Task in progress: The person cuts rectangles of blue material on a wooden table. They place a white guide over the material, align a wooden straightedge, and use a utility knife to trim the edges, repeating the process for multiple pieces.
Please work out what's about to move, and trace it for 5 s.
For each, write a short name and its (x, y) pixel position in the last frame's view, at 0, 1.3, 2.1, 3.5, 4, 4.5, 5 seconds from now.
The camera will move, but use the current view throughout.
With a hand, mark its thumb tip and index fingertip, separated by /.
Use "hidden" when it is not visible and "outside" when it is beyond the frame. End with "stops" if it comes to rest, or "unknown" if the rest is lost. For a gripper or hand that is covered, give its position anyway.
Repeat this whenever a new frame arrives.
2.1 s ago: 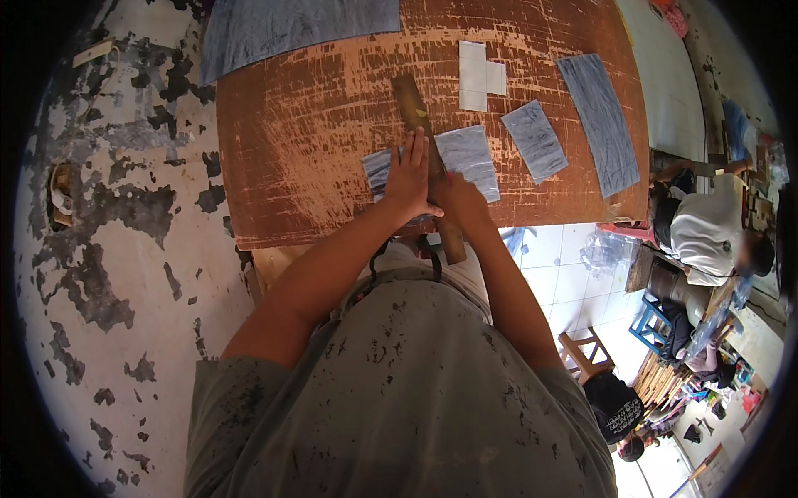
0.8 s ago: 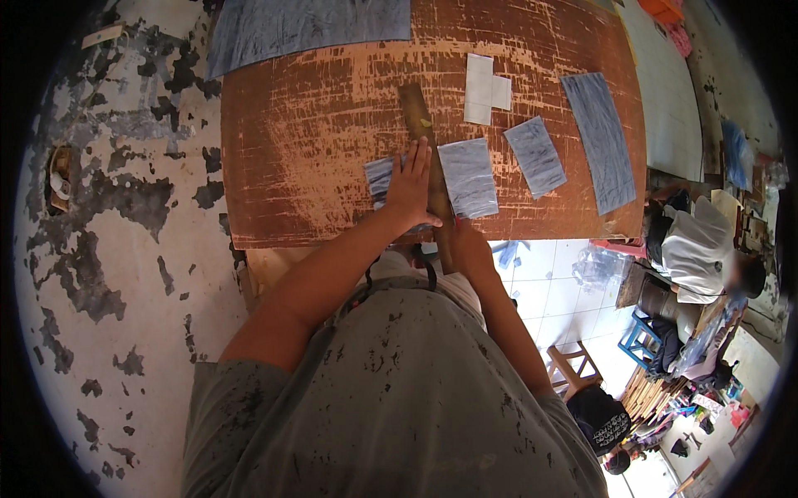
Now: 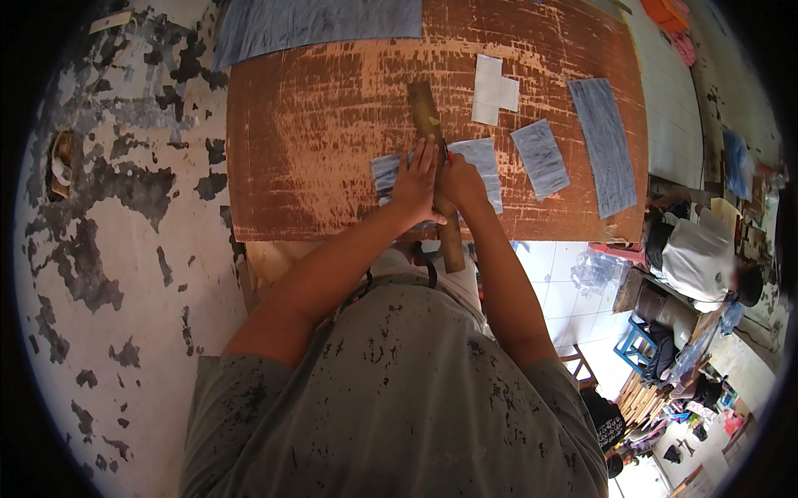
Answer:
red utility knife: (448, 154) (450, 176) (476, 190) (459, 162) (454, 190) (470, 240) (451, 155)
right hand: (443, 161)/(453, 165) (443, 192)/(453, 185) (471, 208)/(480, 215) (456, 167)/(464, 178) (443, 203)/(450, 199) (464, 244)/(475, 241) (440, 161)/(453, 165)

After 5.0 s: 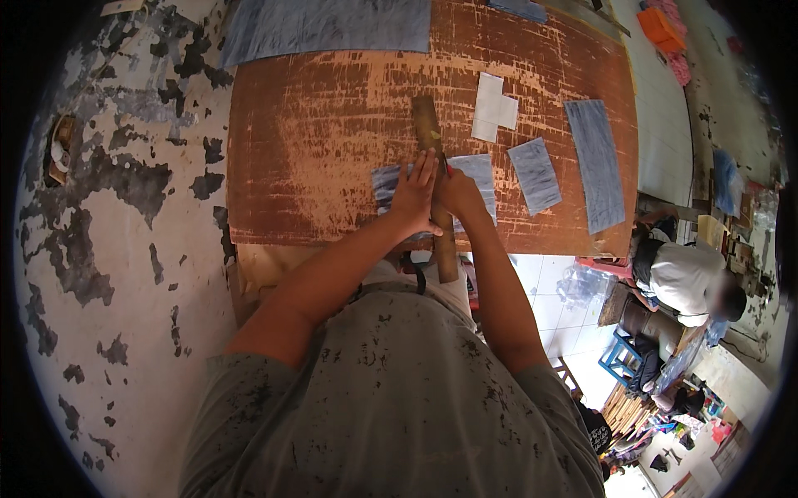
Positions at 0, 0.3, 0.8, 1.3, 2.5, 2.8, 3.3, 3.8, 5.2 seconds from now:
red utility knife: (449, 169) (455, 214) (464, 250) (449, 170) (451, 168) (455, 208) (467, 245) (451, 172) (449, 177)
right hand: (439, 174)/(450, 179) (446, 227)/(453, 223) (461, 252)/(467, 255) (438, 178)/(451, 180) (446, 172)/(452, 178) (442, 221)/(449, 214) (459, 259)/(464, 257) (445, 178)/(454, 184) (441, 182)/(449, 186)

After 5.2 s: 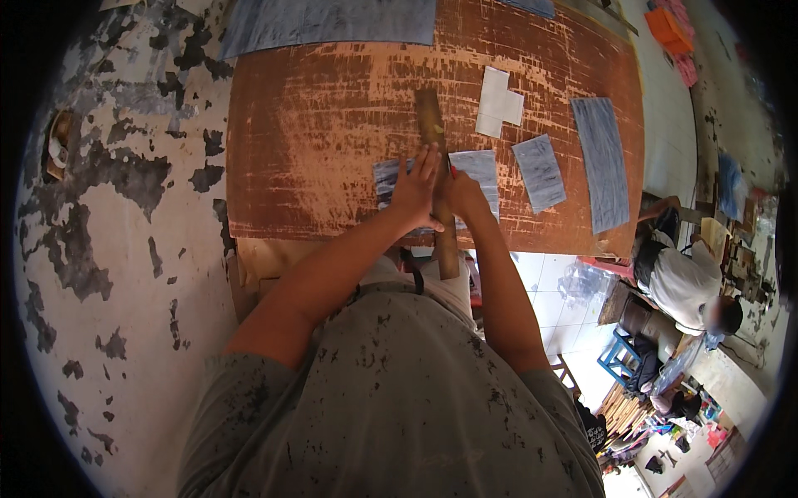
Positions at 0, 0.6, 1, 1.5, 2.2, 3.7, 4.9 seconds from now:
wooden straightedge: (440, 182) (440, 184) (439, 185) (441, 186) (441, 185) (430, 162) (429, 160)
red utility knife: (453, 172) (459, 253) (462, 177) (453, 192) (457, 226) (479, 205) (442, 141)
right hand: (445, 177)/(452, 181) (456, 252)/(460, 256) (456, 181)/(461, 192) (438, 208)/(444, 201) (450, 228)/(456, 233) (474, 214)/(480, 206) (439, 152)/(449, 156)

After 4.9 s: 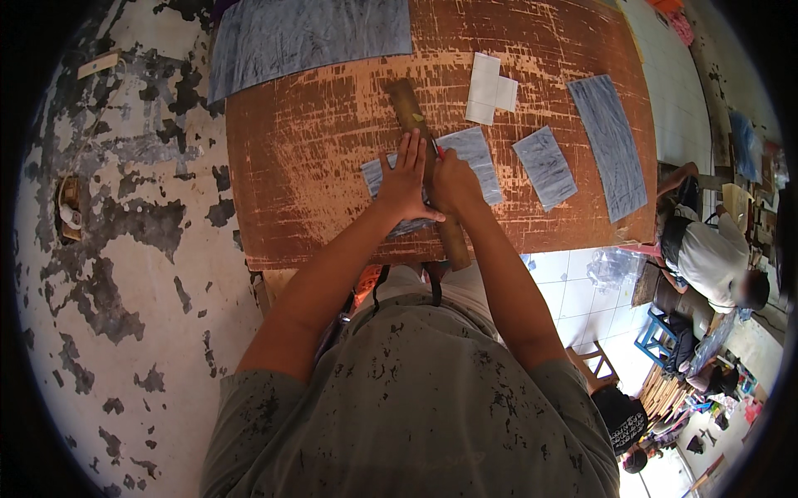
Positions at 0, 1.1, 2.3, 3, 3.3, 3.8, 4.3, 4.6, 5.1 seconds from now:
red utility knife: (439, 151) (451, 193) (453, 163) (444, 157) (435, 151) (449, 185) (446, 156) (439, 150) (457, 199)
left hand: (437, 224)/(421, 142) (437, 224)/(419, 142) (435, 204)/(414, 131) (430, 201)/(412, 122) stops
right hand: (437, 162)/(448, 164) (446, 212)/(460, 204) (440, 182)/(459, 176) (438, 165)/(450, 168) (432, 159)/(443, 163) (438, 202)/(452, 196) (442, 175)/(453, 176) (436, 158)/(447, 163) (449, 212)/(460, 211)

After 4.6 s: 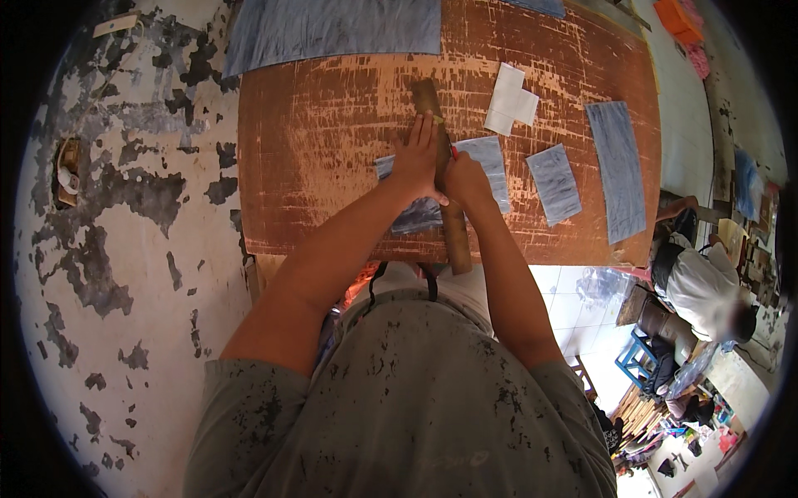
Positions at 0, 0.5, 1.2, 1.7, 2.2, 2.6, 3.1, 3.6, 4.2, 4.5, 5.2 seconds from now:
wooden straightedge: (444, 174) (445, 173) (446, 172) (446, 173) (447, 173) (444, 172) (439, 174) (438, 174) (428, 178) (432, 175) (434, 164)
red utility knife: (454, 153) (466, 204) (455, 150) (465, 200) (471, 236) (500, 215) (518, 192) (594, 188) (593, 4) outside outside
blue marbled rectangle: (483, 176) (483, 176) (483, 176) (483, 176) (483, 176) (480, 178) (483, 179) (550, 184) stops
left hand: (441, 207)/(434, 123) (441, 205)/(432, 123) (443, 207)/(434, 125) (443, 205)/(434, 125) (442, 204)/(434, 122) (438, 202)/(433, 121) (435, 203)/(416, 137) (443, 193)/(415, 137) (431, 150)/(394, 123) (432, 156)/(393, 129) (439, 159)/(393, 141)
right hand: (450, 160)/(460, 166) (456, 215)/(467, 215) (453, 162)/(461, 165) (454, 215)/(461, 210) (465, 237)/(473, 244) (486, 223)/(498, 220) (499, 199)/(515, 197) (579, 186)/(587, 189) (597, 3)/(588, 4) outside outside

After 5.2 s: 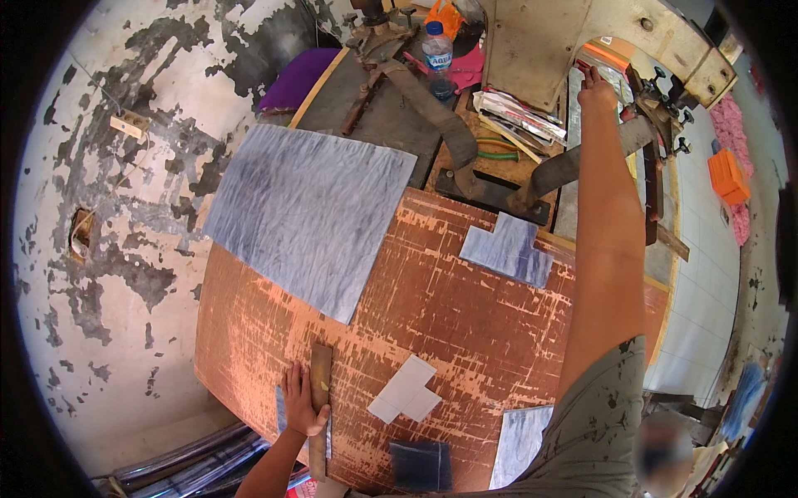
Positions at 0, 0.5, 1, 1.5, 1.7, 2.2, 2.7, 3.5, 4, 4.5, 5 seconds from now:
wooden straightedge: (319, 412) (318, 412) (319, 413) (320, 414) (319, 415) (320, 418) (332, 411) (443, 434) (429, 451) stops
red utility knife: (587, 70) (583, 72) (597, 69) (565, 267) (462, 428) (351, 447) (345, 457) (437, 481) (403, 397) (424, 387) (365, 435)
white T-shaped guide: (407, 391) (407, 391) (407, 391) (407, 391) (407, 391) (407, 391) (407, 391) (407, 391) (407, 391) (402, 369) (329, 417)
blue marbled rectangle: (301, 420) (300, 420) (301, 420) (302, 417) (306, 416) (310, 415) (318, 409) (319, 408) (317, 409) (321, 408) (312, 407)
left hand: (331, 405)/(304, 369) (330, 406)/(303, 369) (331, 404)/(304, 368) (335, 395)/(309, 360) (336, 389)/(311, 356) (331, 390)/(312, 355) (303, 419)/(293, 390) (313, 432)/(298, 393) (321, 436)/(301, 398) (307, 407)/(293, 377) (298, 402)/(295, 374)
right hand: (603, 76)/(599, 70) (605, 85)/(602, 76) (622, 85)/(615, 76) (592, 263)/(577, 272) (482, 419)/(467, 426) (339, 453)/(359, 450) (328, 463)/(355, 460) (418, 479)/(445, 480) (386, 401)/(414, 401) (400, 392)/(427, 391) (350, 436)/(365, 432)

